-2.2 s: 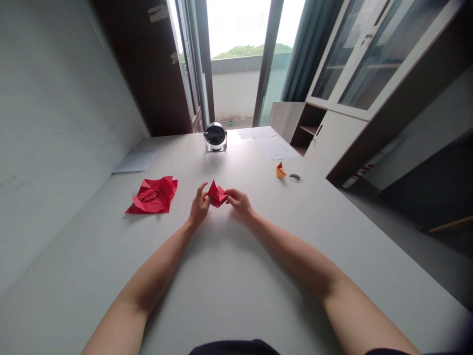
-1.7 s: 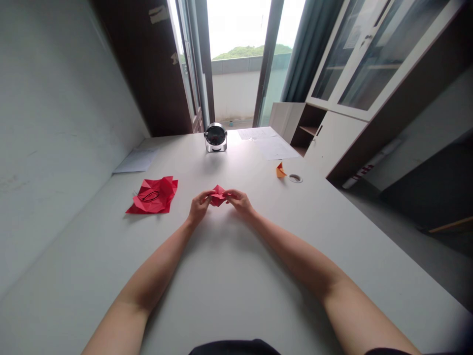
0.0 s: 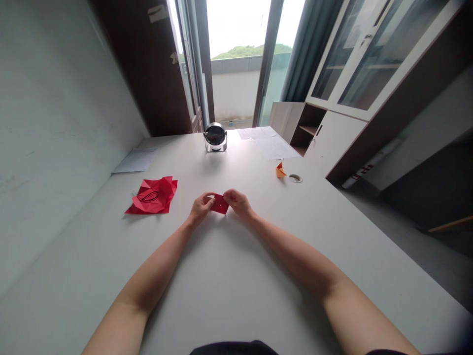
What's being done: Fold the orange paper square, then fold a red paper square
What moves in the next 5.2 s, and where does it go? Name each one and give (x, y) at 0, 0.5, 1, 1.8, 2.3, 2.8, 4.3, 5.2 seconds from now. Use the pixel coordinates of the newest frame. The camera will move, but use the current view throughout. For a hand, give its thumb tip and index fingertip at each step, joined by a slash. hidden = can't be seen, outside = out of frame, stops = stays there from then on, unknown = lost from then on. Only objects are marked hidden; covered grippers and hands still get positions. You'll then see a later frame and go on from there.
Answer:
left hand: (216, 199)/(216, 195) (218, 201)/(219, 201) (214, 198)/(216, 200) (217, 201)/(220, 203) (219, 203)/(221, 206) (212, 197)/(214, 198) (216, 200)/(215, 196) (216, 200)/(218, 201)

